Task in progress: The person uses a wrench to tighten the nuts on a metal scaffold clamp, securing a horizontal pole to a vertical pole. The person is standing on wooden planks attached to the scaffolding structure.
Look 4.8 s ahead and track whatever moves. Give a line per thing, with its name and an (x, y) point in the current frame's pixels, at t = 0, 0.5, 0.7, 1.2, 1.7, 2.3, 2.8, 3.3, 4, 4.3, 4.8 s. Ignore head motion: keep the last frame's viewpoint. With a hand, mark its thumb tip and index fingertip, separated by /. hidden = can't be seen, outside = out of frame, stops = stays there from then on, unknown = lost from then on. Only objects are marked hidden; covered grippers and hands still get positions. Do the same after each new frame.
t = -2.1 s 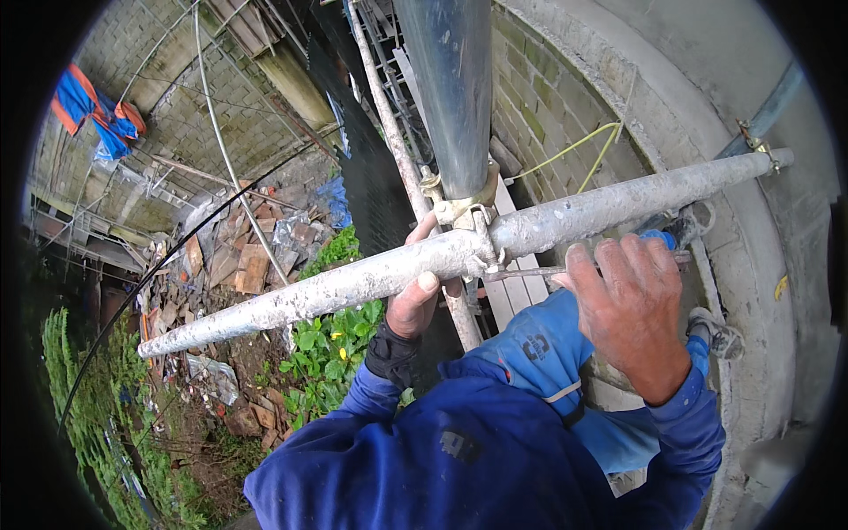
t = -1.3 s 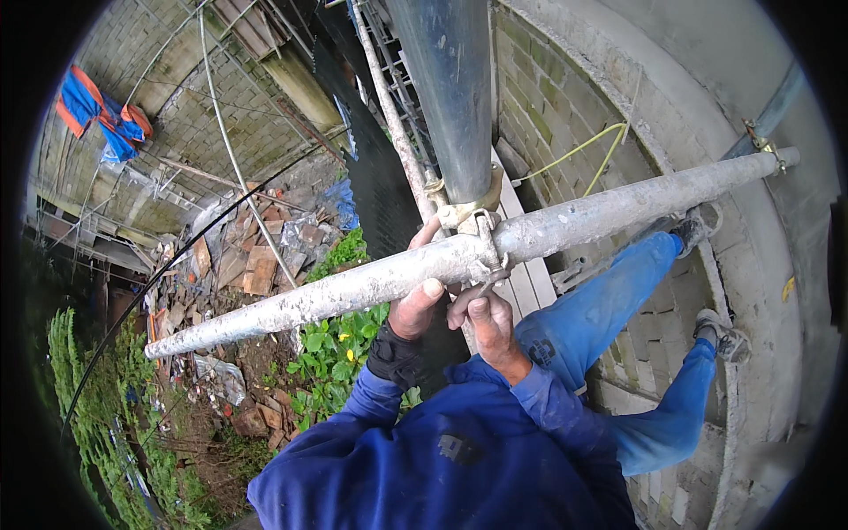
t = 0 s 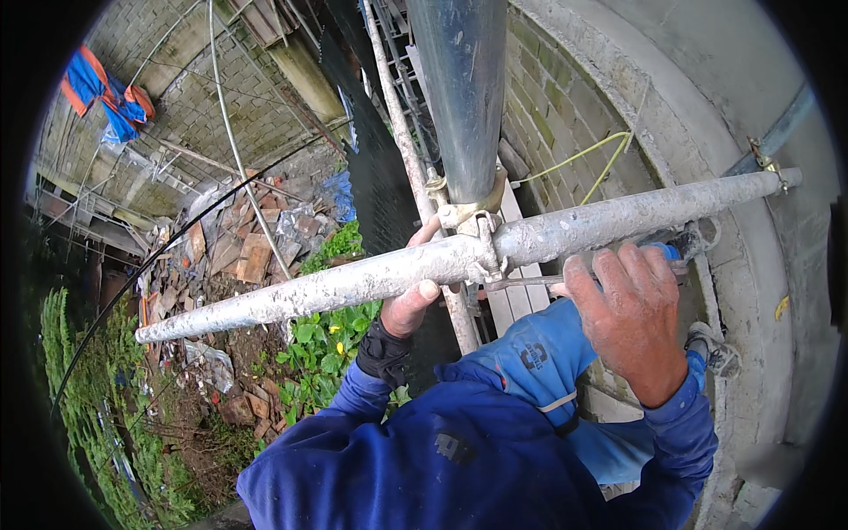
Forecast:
metal wrench: (541, 281) (538, 276) (535, 275) (548, 272) (479, 292) (478, 315) (543, 285) (547, 271) (475, 291) (468, 292) (530, 301)
left hand: (432, 288)/(437, 217) (434, 290)/(439, 214) (432, 290)/(439, 213) (431, 288)/(444, 212) (436, 287)/(441, 214) (406, 299)/(422, 219) (378, 294)/(414, 227) (377, 296)/(419, 228) (395, 297)/(418, 226) (394, 298)/(415, 229) unknown
right hand: (575, 283)/(585, 268) (553, 275)/(566, 273) (548, 274)/(557, 268) (557, 275)/(583, 265) (464, 304)/(447, 314) (480, 325)/(480, 309) (565, 297)/(579, 277) (572, 275)/(599, 264) (467, 302)/(433, 310) (451, 300)/(442, 302) (536, 309)/(537, 295)

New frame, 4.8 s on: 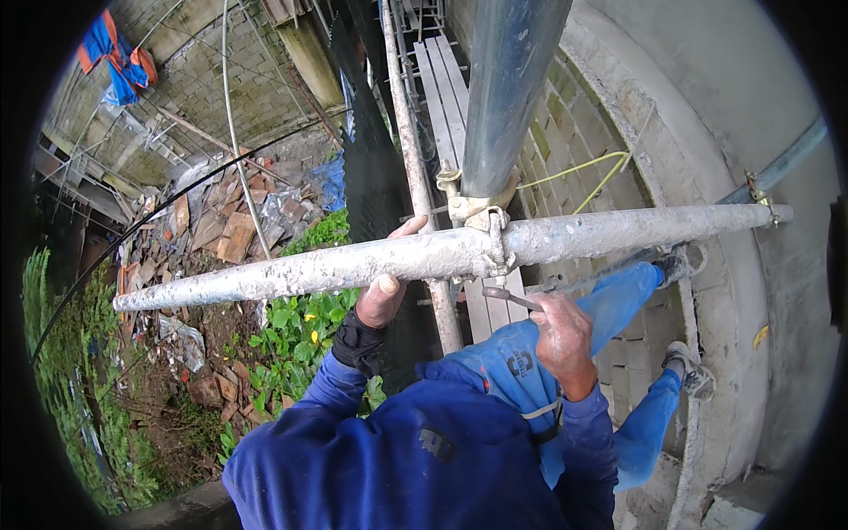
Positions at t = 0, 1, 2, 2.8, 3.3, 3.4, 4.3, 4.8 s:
metal wrench: (525, 302) (558, 272) (458, 292) (452, 288) (408, 291) (407, 290) (447, 312) (500, 319)
right hand: (530, 312)/(532, 298) (594, 281)/(614, 270) (453, 299)/(418, 304) (479, 289)/(526, 217) (473, 292)/(517, 215) (474, 289)/(517, 216) (457, 270)/(511, 213) (536, 262)/(573, 195)

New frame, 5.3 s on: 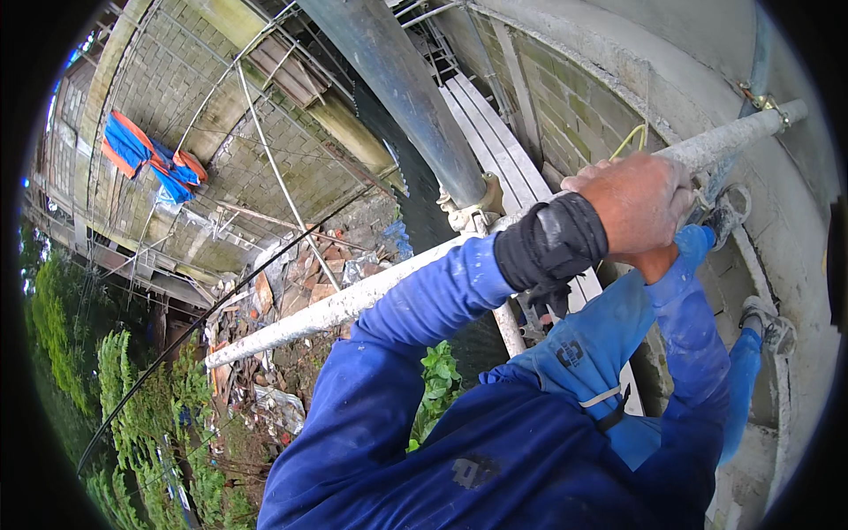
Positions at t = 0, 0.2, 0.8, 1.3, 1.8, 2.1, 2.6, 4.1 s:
metal wrench: (443, 255) (444, 253) (445, 248) (443, 261) (439, 247) (526, 200) (653, 174) (444, 262)
left hand: (707, 190)/(701, 183) (688, 205)/(679, 197) (325, 207)/(396, 185) (328, 316)/(379, 304) (313, 296)/(383, 289) (618, 197)/(597, 213) (683, 195)/(661, 193) (323, 310)/(378, 301)
right hand: (575, 236)/(589, 178) (585, 232)/(597, 179) (548, 268)/(560, 202) (530, 267)/(527, 219) (584, 248)/(581, 176) (585, 233)/(590, 185) (608, 217)/(605, 180) (530, 266)/(523, 212)

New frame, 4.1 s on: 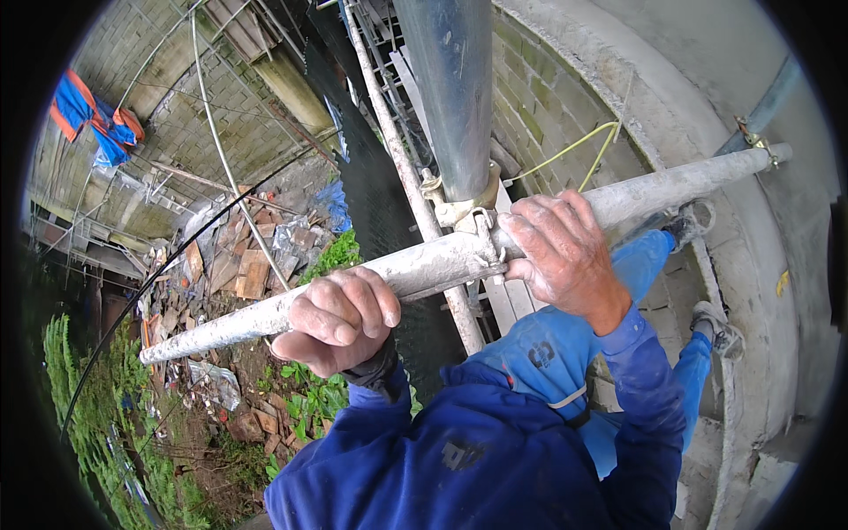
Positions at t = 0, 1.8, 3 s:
metal wrench: (427, 290) (704, 304) (684, 476)
left hand: (272, 358)/(347, 347) (740, 326)/(717, 324) (730, 167)/(717, 133)
right hand: (507, 278)/(508, 220) (573, 250)/(591, 193) (701, 479)/(705, 466)

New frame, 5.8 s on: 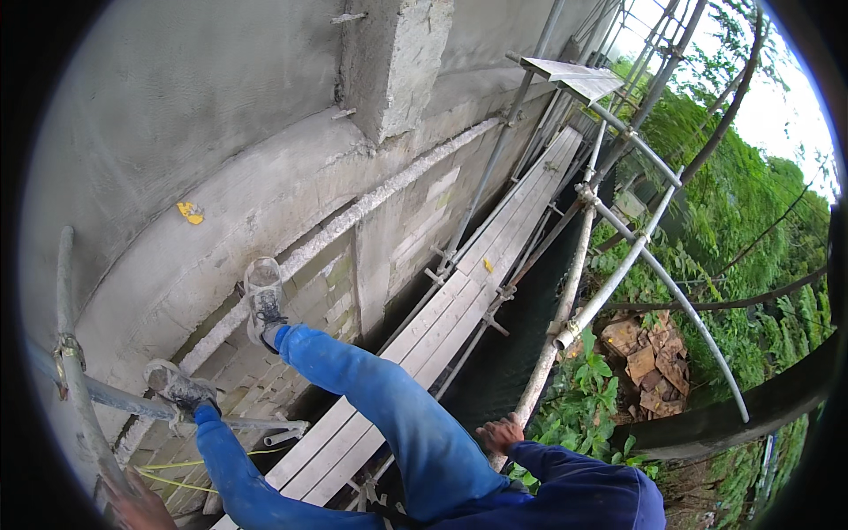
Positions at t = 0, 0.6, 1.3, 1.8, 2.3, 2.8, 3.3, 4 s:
metal wrench: (482, 436) (478, 431) (471, 425) (470, 423) (472, 426) (477, 428) stops

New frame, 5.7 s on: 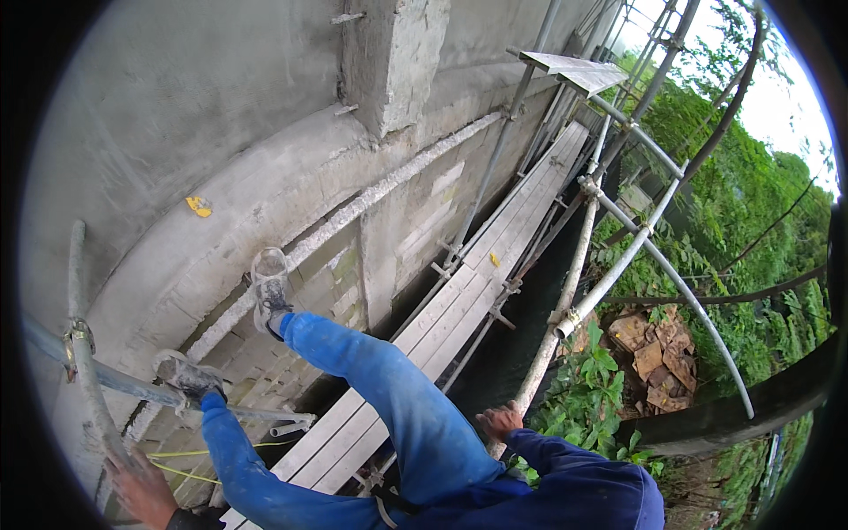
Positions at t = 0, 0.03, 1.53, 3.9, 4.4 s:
metal wrench: (482, 420) (482, 419) (394, 253) hidden hidden
left hand: (128, 451)/(101, 443) (128, 450)/(101, 442) (207, 489)/(186, 483) outside outside
right hand: (480, 418)/(484, 420) (480, 419)/(485, 420) (379, 239)/(382, 263) unknown

